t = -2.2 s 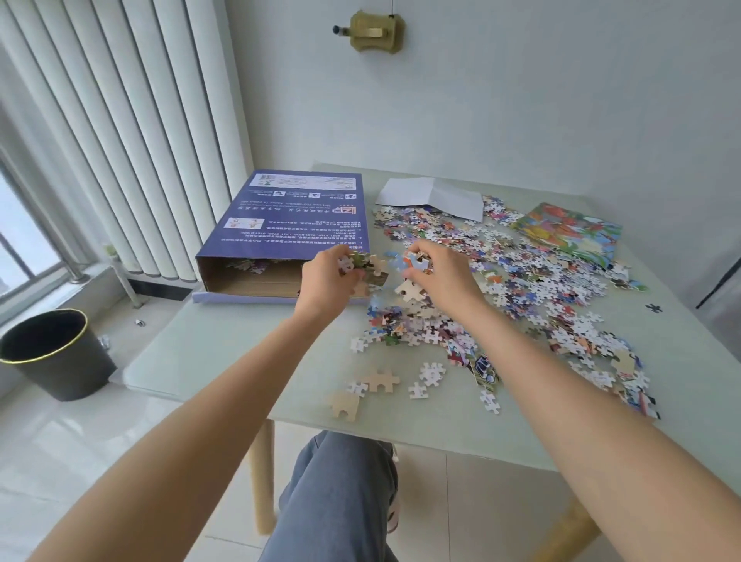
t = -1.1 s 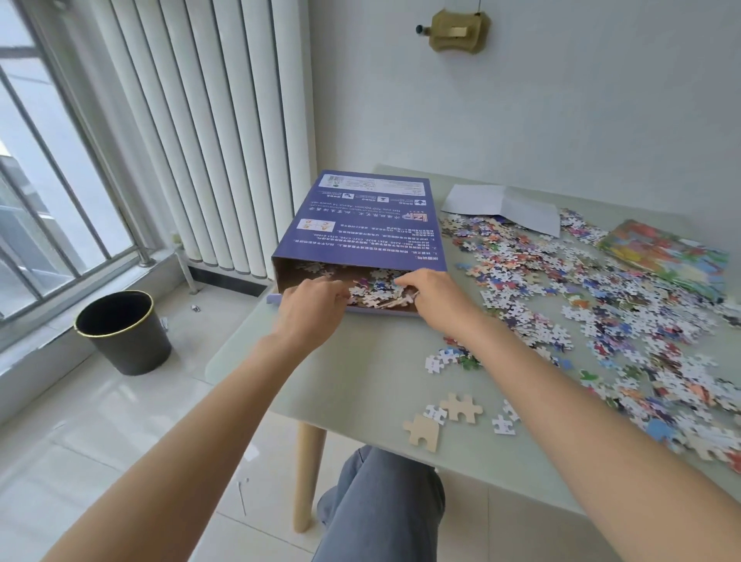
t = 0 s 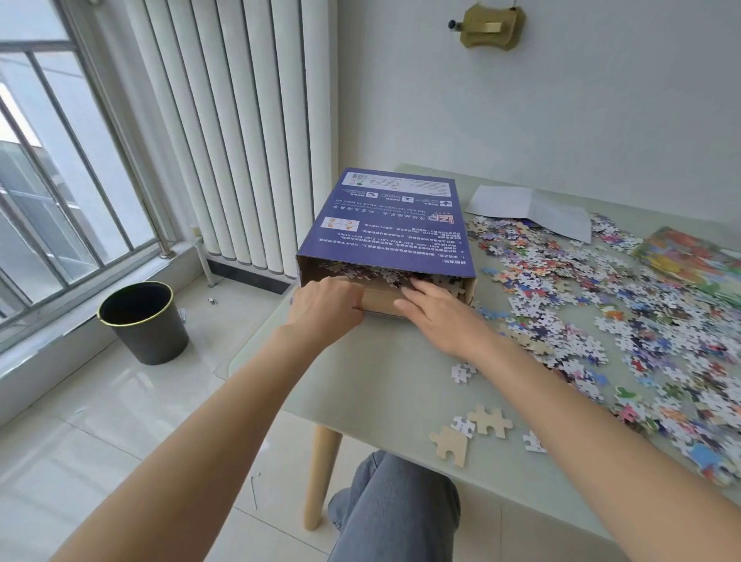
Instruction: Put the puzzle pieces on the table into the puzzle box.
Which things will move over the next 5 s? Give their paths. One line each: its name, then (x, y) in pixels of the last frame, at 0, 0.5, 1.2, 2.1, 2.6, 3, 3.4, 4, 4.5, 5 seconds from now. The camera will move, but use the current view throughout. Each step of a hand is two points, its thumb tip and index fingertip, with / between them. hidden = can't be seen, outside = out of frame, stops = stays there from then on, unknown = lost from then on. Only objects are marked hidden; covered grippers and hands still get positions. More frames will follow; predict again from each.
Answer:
handful of puzzle pieces: hidden (502, 344) (545, 350) (540, 321) (429, 285) (402, 293) (386, 290) hidden hidden hidden
left hand: (357, 306)/(354, 308) (466, 321)/(484, 314) (537, 371)/(536, 321) (517, 321)/(499, 324) (370, 294)/(379, 294) (367, 284)/(367, 276) (349, 296)/(369, 292) (343, 304)/(362, 305) (367, 305)/(373, 308) (368, 301)/(371, 303)
right hand: (397, 300)/(402, 282) (525, 327)/(527, 303) (529, 378)/(528, 318) (541, 333)/(541, 307) (445, 285)/(440, 270) (443, 296)/(431, 294) (385, 310)/(385, 293) (387, 287)/(391, 291) (393, 296)/(405, 290) (394, 291)/(415, 293)

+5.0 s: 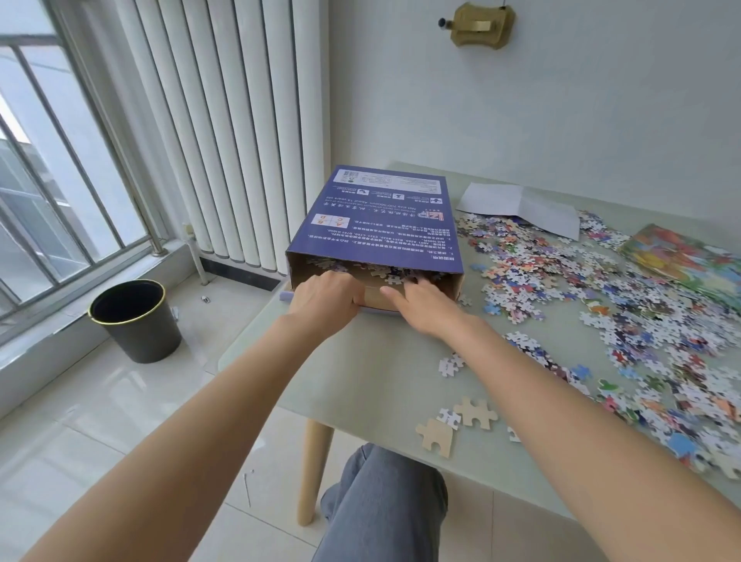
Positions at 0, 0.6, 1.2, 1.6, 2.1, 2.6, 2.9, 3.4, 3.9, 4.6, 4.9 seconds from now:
handful of puzzle pieces: hidden (527, 284) (536, 276) (529, 288) (533, 306) (535, 298) (500, 281) (392, 288) (392, 287) (399, 279) hidden
left hand: (357, 297)/(360, 299) (484, 306)/(494, 293) (526, 286)/(516, 258) (528, 299)/(525, 277) (532, 325)/(534, 295) (528, 295)/(535, 292) (476, 279)/(484, 273) (370, 283)/(380, 277) (373, 291)/(362, 300) (392, 286)/(388, 287) (456, 294)/(467, 290)
right hand: (383, 287)/(405, 289) (555, 323)/(562, 298) (537, 290)/(554, 256) (519, 304)/(522, 275) (527, 323)/(526, 290) (544, 310)/(540, 298) (521, 291)/(515, 283) (405, 299)/(399, 289) (397, 309)/(410, 320) (421, 294)/(412, 293) (520, 299)/(504, 291)

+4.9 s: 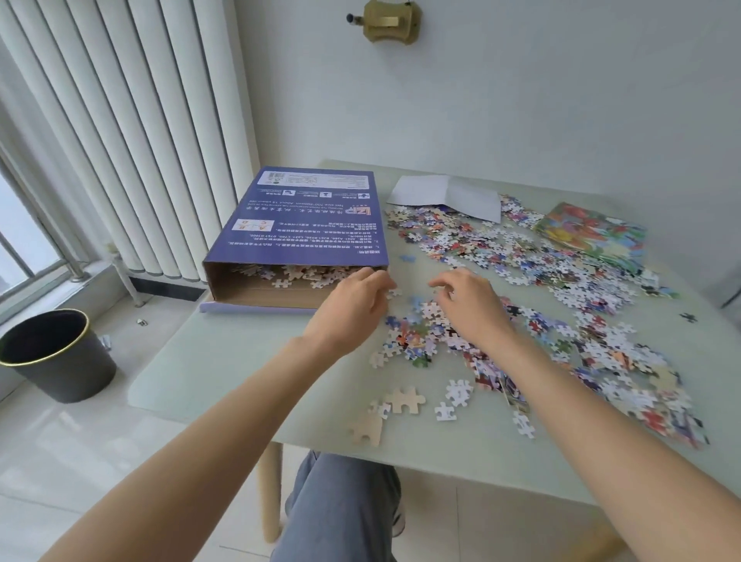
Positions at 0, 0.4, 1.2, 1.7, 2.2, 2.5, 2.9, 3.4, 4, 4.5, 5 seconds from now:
handful of puzzle pieces: (419, 330) (446, 326) (459, 322) (463, 303) (401, 263) (337, 280) (326, 289) (310, 279) (304, 272) hidden hidden
left hand: (380, 286)/(392, 281) (456, 363)/(434, 288) (459, 342)/(466, 313) (444, 304)/(444, 294) (383, 265)/(380, 259) (323, 283)/(320, 278) (307, 289)/(306, 280) (309, 296)/(321, 285) (292, 290)/(296, 288) (299, 304)/(310, 301) (376, 285)/(392, 276)
right hand: (442, 283)/(429, 278) (441, 306)/(450, 282) (457, 351)/(445, 298) (455, 318)/(460, 314) (398, 275)/(408, 281) (346, 285)/(360, 293) (356, 287)/(361, 304) (347, 290)/(340, 290) (316, 292)/(323, 288) (314, 299)/(331, 290) (437, 289)/(432, 271)

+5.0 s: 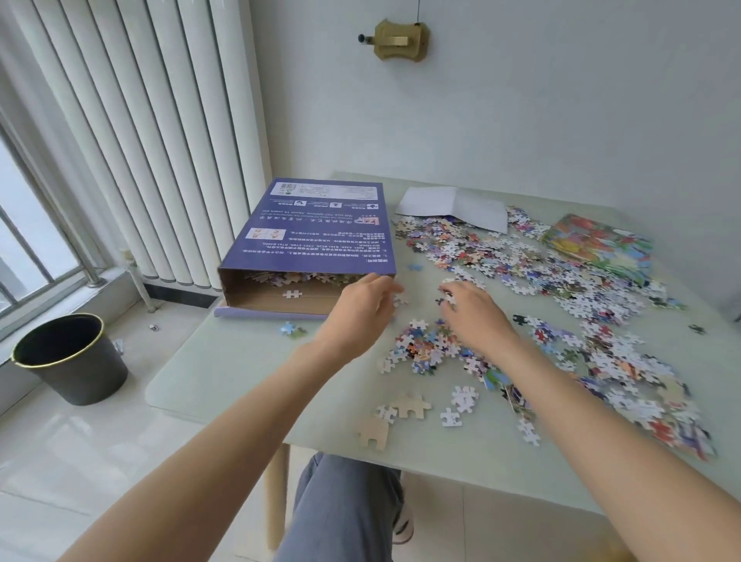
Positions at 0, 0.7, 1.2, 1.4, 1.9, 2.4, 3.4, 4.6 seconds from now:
handful of puzzle pieces: (424, 345) (424, 345) (424, 345) (424, 345) (424, 345) (424, 345) (452, 368) (499, 373)
left hand: (385, 293)/(400, 284) (434, 314)/(422, 303) (393, 300)/(382, 300) (384, 290)/(376, 292) (387, 285)/(372, 290) (379, 300)/(380, 300) (425, 345)/(424, 323) (463, 343)/(461, 315)
right hand: (444, 298)/(440, 280) (471, 315)/(463, 299) (427, 312)/(411, 298) (413, 316)/(390, 305) (393, 319)/(382, 302) (411, 320)/(411, 319) (458, 343)/(461, 315) (477, 404)/(495, 336)

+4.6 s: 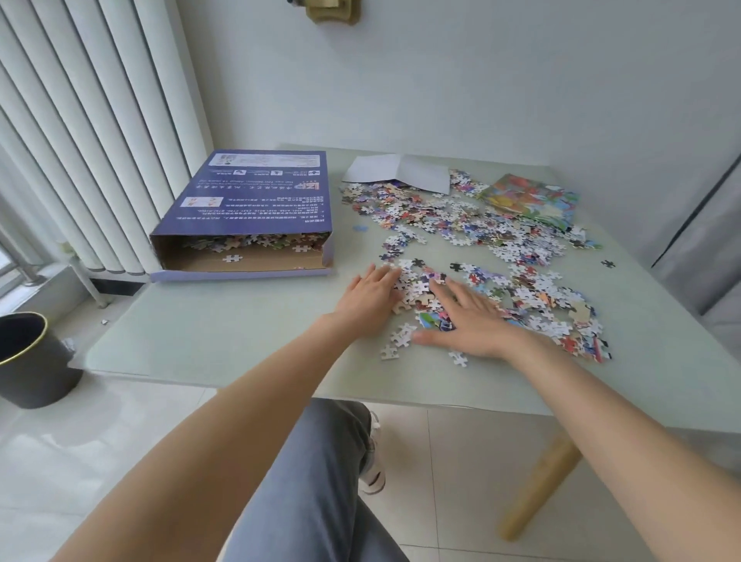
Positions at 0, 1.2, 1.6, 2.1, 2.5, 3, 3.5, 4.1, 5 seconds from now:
handful of puzzle pieces: (416, 297) (407, 280) (407, 272) (401, 255) (325, 219) (271, 247) (273, 251) (271, 248) (270, 245)
left hand: (400, 289)/(399, 265) (409, 313)/(396, 258) (409, 290)/(407, 261) (386, 253)/(381, 252) (303, 220)/(303, 225) (261, 244)/(247, 254) (256, 262)/(265, 259) (250, 254)/(253, 248) (244, 254)/(254, 247)
right hand: (411, 338)/(429, 280) (409, 309)/(407, 248) (408, 293)/(404, 263) (406, 261)/(405, 246) (333, 226)/(334, 210) (287, 256)/(292, 248) (295, 259)/(316, 278) (295, 234)/(293, 219) (278, 259)/(295, 254)

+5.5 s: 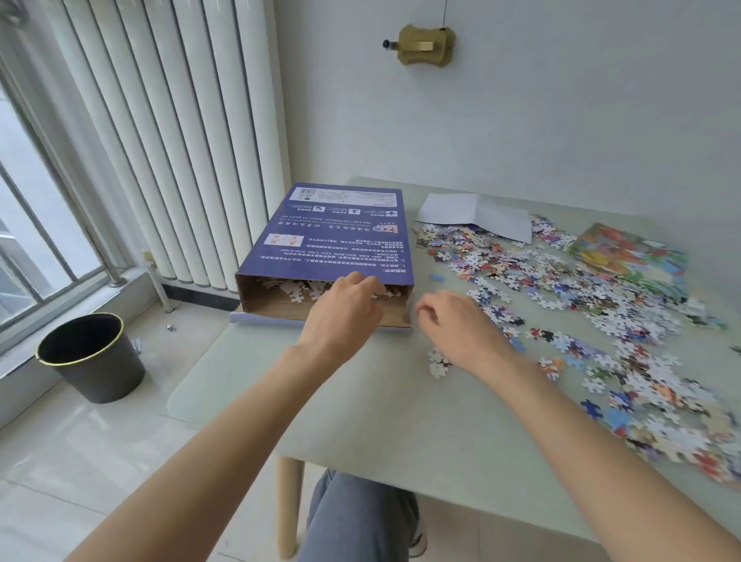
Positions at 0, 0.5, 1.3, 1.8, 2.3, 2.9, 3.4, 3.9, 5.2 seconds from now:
handful of puzzle pieces: hidden (496, 259) (491, 286) (493, 312) (433, 286) (338, 300) (343, 300) (350, 299) hidden
handful of puzzle pieces: hidden hidden hidden hidden (492, 334) (492, 334) (492, 334) (492, 334) (507, 340)
left hand: (374, 294)/(380, 282) (474, 268)/(463, 251) (472, 291)/(484, 278) (476, 303)/(480, 301) (381, 301)/(388, 295) (321, 300)/(321, 295) (323, 305)/(317, 290) (338, 317)/(350, 311) (490, 353)/(477, 308)
right hand: (426, 305)/(417, 312) (503, 275)/(524, 252) (495, 297)/(491, 273) (504, 318)/(499, 309) (441, 288)/(438, 286) (349, 302)/(342, 297) (352, 319)/(350, 312) (366, 319)/(367, 321) (480, 361)/(494, 303)

